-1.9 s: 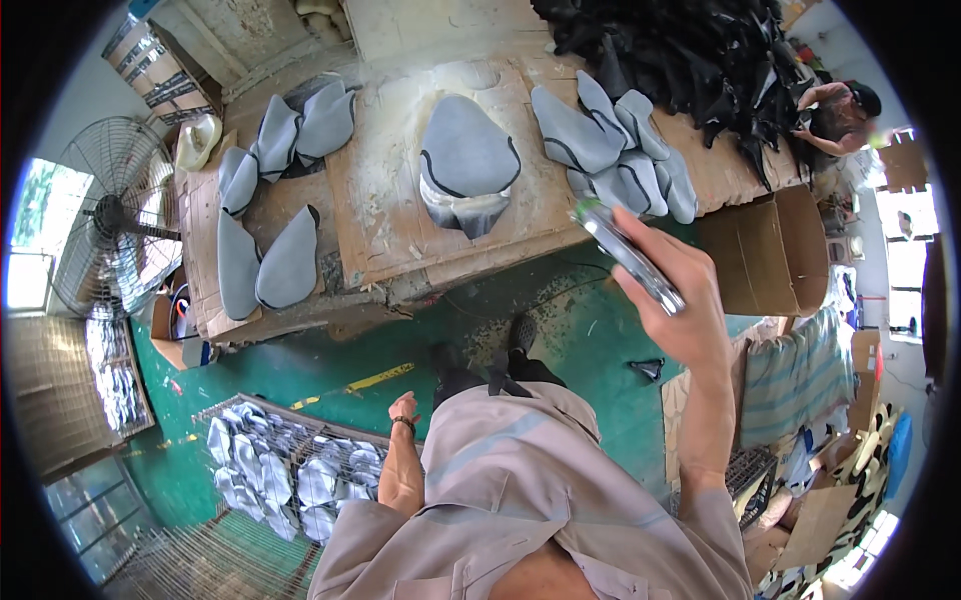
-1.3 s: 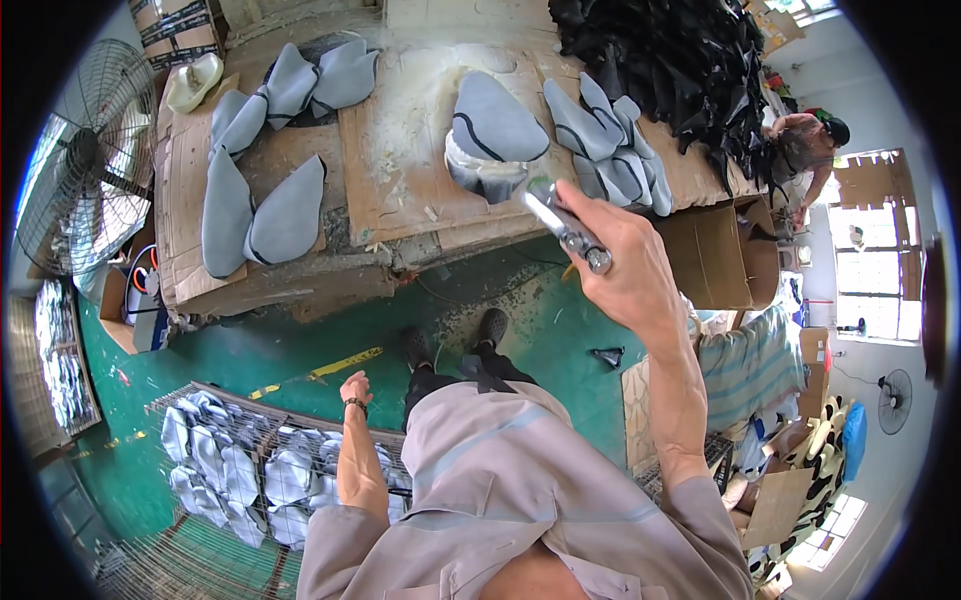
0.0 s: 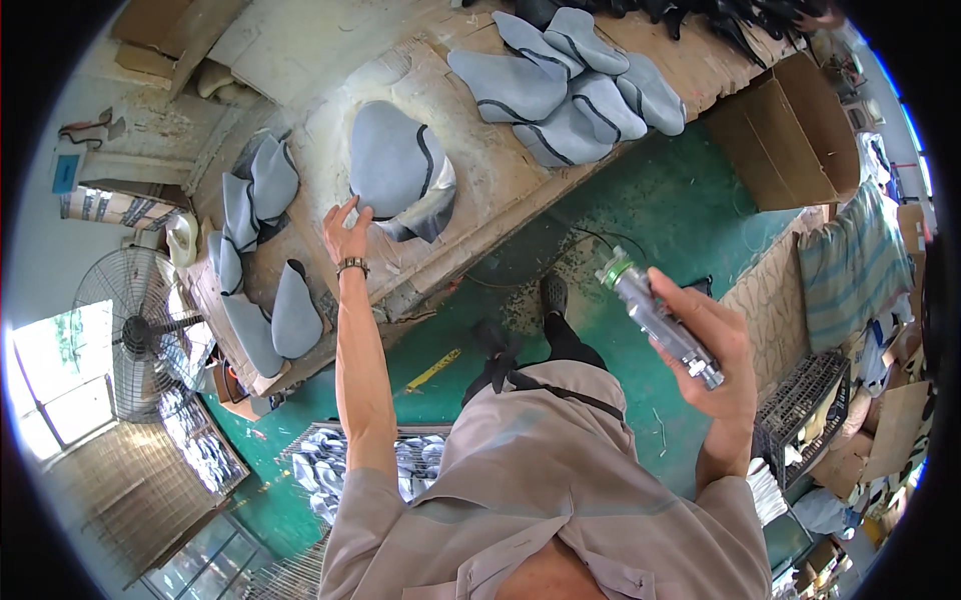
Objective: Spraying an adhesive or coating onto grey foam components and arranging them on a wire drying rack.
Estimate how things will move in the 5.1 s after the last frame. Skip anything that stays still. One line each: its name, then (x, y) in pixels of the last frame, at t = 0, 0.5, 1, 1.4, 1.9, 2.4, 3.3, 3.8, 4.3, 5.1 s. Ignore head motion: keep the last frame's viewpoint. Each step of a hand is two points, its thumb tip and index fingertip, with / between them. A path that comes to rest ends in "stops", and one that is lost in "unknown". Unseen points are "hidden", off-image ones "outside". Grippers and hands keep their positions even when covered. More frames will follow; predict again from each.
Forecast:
metal spray gun: (661, 319) (616, 236) (405, 321) (280, 376) (247, 458) (269, 450) (635, 362) (605, 327) (478, 321) (372, 335)
grey foam saddle cover: (392, 159) (396, 154) (397, 151) (397, 151) (397, 151) (397, 151) (397, 151) (385, 159) (257, 206) (304, 265)
left hand: (370, 210)/(355, 197) (377, 208)/(361, 194) (406, 242)/(389, 227) (431, 360)/(431, 352) (449, 397)/(452, 392) (427, 374)/(430, 371) (379, 209)/(361, 197) (371, 204)/(366, 200) (226, 250)/(216, 247) (306, 303)/(285, 292)
right hand: (678, 359)/(657, 273) (656, 272)/(624, 192) (536, 308)/(499, 219) (399, 345)/(342, 275) (316, 479)/(272, 395) (367, 450)/(303, 384) (655, 363)/(659, 306) (632, 327)/(622, 276) (537, 327)/(519, 272) (453, 329)/(430, 276)

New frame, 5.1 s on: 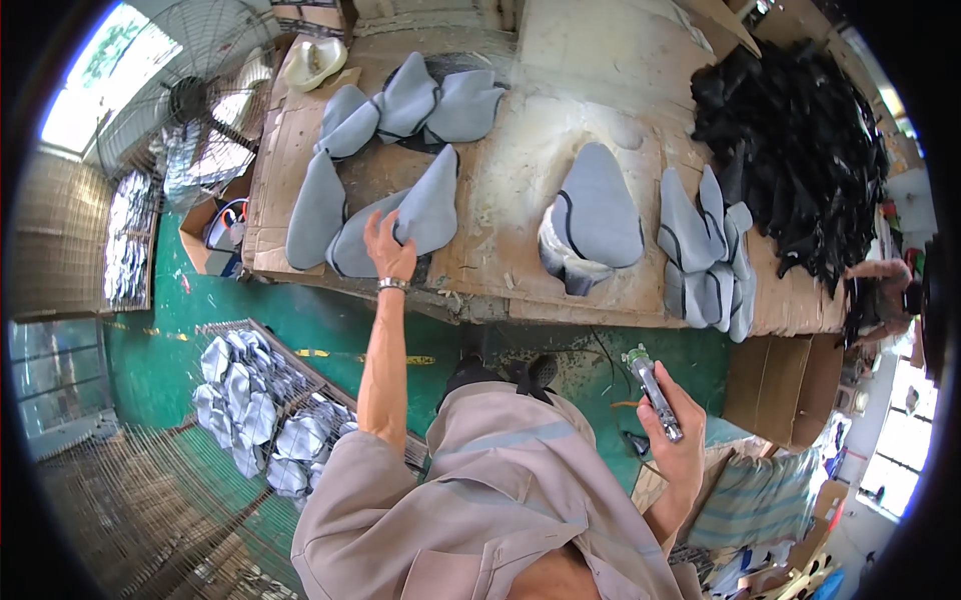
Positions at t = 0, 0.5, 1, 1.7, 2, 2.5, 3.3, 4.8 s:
metal spray gun: (653, 393) (602, 248) (516, 170) (517, 189) stops
grey foam saddle cover: (428, 206) (431, 207) (431, 207) (431, 207) (431, 207) (431, 207) (467, 196) (231, 338)
grey foam saddle cover: (357, 244) (357, 244) (357, 244) (357, 244) (357, 244) (357, 244) (346, 226) (200, 467)
grey foam saddle cover: (315, 213) (315, 213) (315, 213) (315, 213) (315, 213) (315, 213) (299, 194) hidden
left hand: (406, 241)/(397, 214) (371, 294)/(364, 280) (368, 441)/(361, 434) (318, 365)/(317, 357) (323, 308)/(327, 300) (356, 251)/(337, 253) (337, 229)/(320, 231) (226, 482)/(242, 491)
right hand: (647, 407)/(661, 365) (598, 268)/(610, 225) (522, 178)/(524, 152) (456, 264)/(458, 266) (445, 252)/(445, 265) (446, 233)/(454, 249) (445, 215)/(455, 229) (157, 399)/(157, 395)

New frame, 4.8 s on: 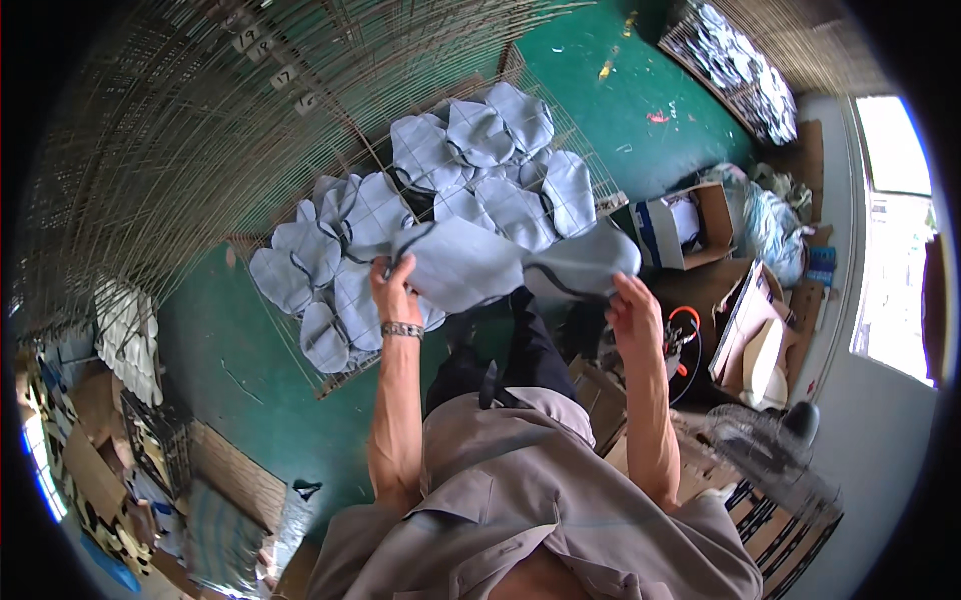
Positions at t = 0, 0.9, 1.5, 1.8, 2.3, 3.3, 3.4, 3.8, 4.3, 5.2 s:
grey foam saddle cover: (583, 262) (524, 167) stops
grey foam saddle cover: (458, 264) (458, 174) (456, 164) (472, 154) stops
chain of three grey foam covers: (627, 555) (627, 555) (627, 555) (627, 555) (627, 555) (627, 555) (627, 555) (627, 555) (627, 555) (642, 596)
left hand: (409, 262)/(384, 255) (436, 188)/(430, 200) (417, 187)/(437, 196) (410, 194)/(434, 195) (406, 223)/(424, 227) (439, 253)/(462, 260) (456, 256)/(478, 264) (617, 395)/(617, 407) (618, 521)/(607, 519) (669, 557)/(677, 548)
right hand: (616, 276)/(621, 281) (493, 177)/(491, 161) (473, 170)/(469, 155) (446, 190)/(441, 180) (447, 187)/(444, 181) (538, 434)/(536, 432) (538, 435)/(536, 432) (582, 499)/(581, 491) (591, 565)/(585, 556) outside

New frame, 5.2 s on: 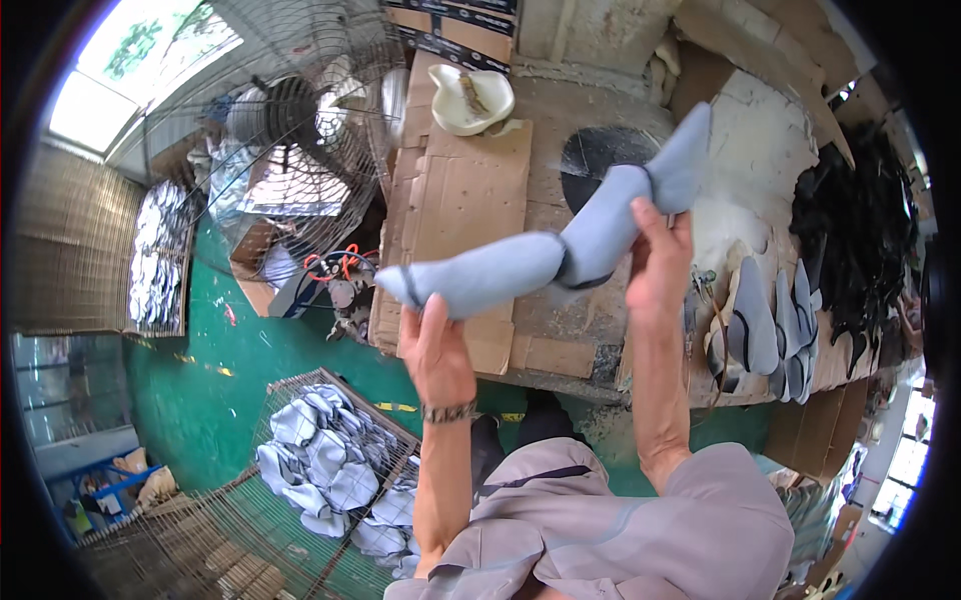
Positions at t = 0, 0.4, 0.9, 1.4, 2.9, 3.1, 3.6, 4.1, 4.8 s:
chain of three grey foam covers: (598, 228) (361, 394) (282, 499) (298, 464) (318, 455) (318, 455) (318, 455) hidden hidden
left hand: (431, 305)/(420, 280) (332, 501)/(328, 488) (320, 565)/(319, 558) (345, 500)/(352, 497) (369, 532)/(367, 505) (363, 572)/(346, 545) (344, 582)/(339, 552) (440, 544)/(471, 508) (731, 434)/(745, 434)
right hand: (644, 205)/(664, 182) (390, 376)/(393, 331) (259, 482)/(255, 466) (288, 439)/(291, 429) (345, 468)/(340, 466) (348, 476)/(345, 474) (478, 434)/(481, 426) (593, 455)/(595, 456) (686, 485)/(682, 481)

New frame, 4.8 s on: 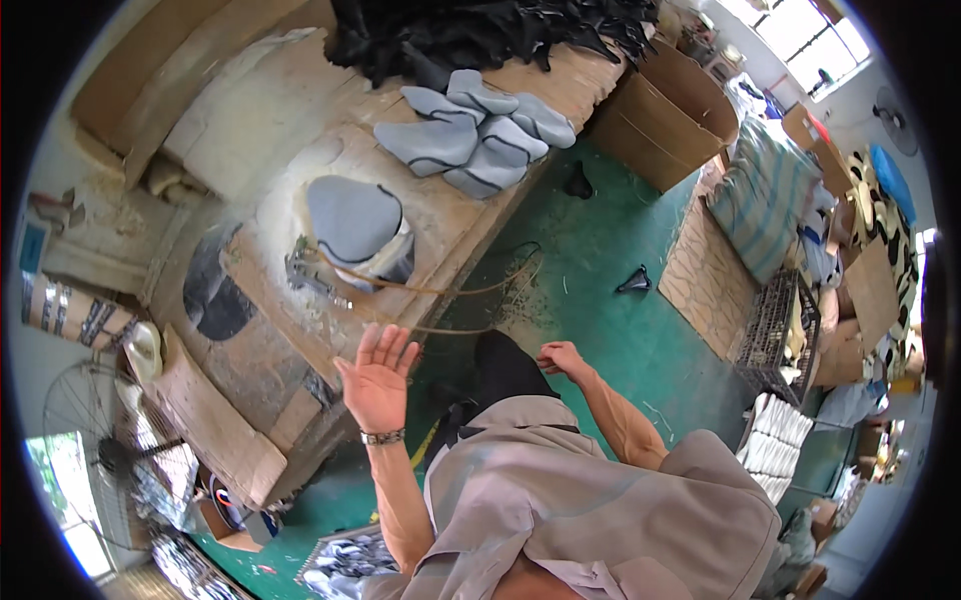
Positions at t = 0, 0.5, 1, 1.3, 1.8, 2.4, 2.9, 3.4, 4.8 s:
bunch of grey foam covers: (499, 120) (499, 120) (499, 120) (490, 106) (484, 28) (494, 53) (504, 90) (491, 110) outside
grey foam saddle cover: (483, 174) (483, 174) (488, 164) (478, 136) (431, 53) (421, 41) (452, 129) (450, 143) (437, 116)
grey foam saddle cover: (428, 142) (428, 142) (428, 142) (429, 137) (414, 106) (391, 60) (400, 103) (400, 114) (396, 107)
left hand: (334, 362)/(375, 327) (467, 208)/(484, 215) (485, 177)/(481, 187) (463, 147)/(460, 154) (408, 54)/(408, 59) (403, 51)/(398, 51) (453, 163)/(442, 160) (456, 180)/(446, 178) (430, 143)/(422, 140)
right hand: (542, 348)/(539, 349) (568, 174)/(560, 186) (546, 137)/(547, 142) (537, 101)/(536, 104) (518, 6)/(513, 10) (540, 28)/(535, 30) (590, 88)/(588, 89) (554, 95)/(551, 99) outside

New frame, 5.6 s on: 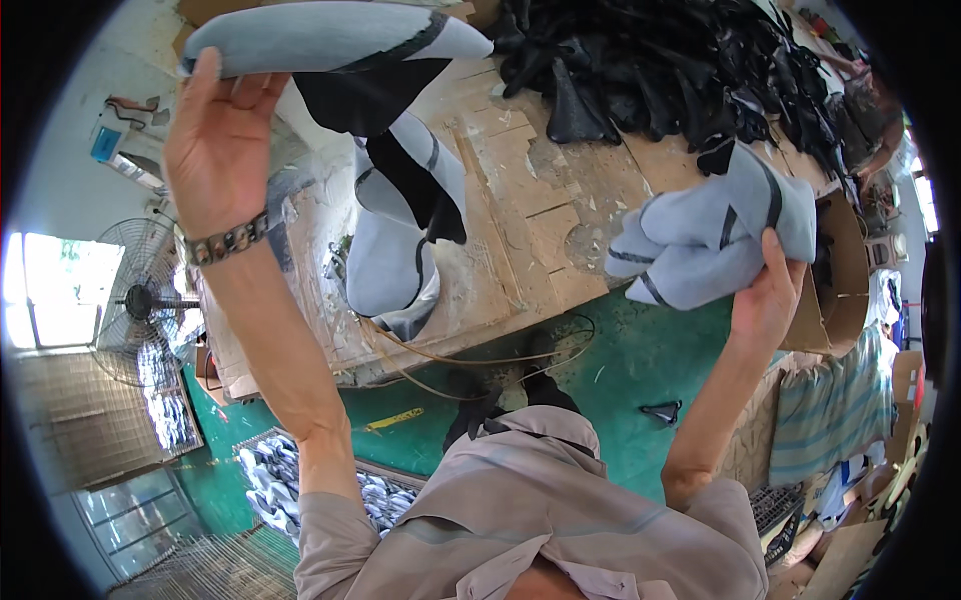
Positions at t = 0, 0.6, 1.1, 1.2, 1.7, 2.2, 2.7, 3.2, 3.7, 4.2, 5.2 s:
bunch of grey foam covers: (721, 232) (607, 287) (246, 522) (237, 541) (264, 581) (356, 525) (364, 531) stops
grey foam saddle cover: (333, 37) (94, 494) outside outside outside outside outside outside outside outside (395, 585)
grey foam saddle cover: (405, 165) (146, 558) outside outside outside outside outside (359, 595) (324, 577) (343, 588) (368, 571)
left hand: (192, 78)/(214, 47) (89, 502)/(74, 483) outside outside outside outside outside outside outside outside (404, 575)/(414, 566)
right hand: (775, 233)/(791, 208) (744, 300)/(755, 230) (213, 506)/(194, 465) (205, 511)/(191, 484) (251, 580)/(245, 572) (339, 514)/(336, 498) (330, 546)/(336, 540) (349, 596)/(364, 590) (320, 574)/(316, 563) (341, 582)/(336, 576) (394, 567)/(401, 574)

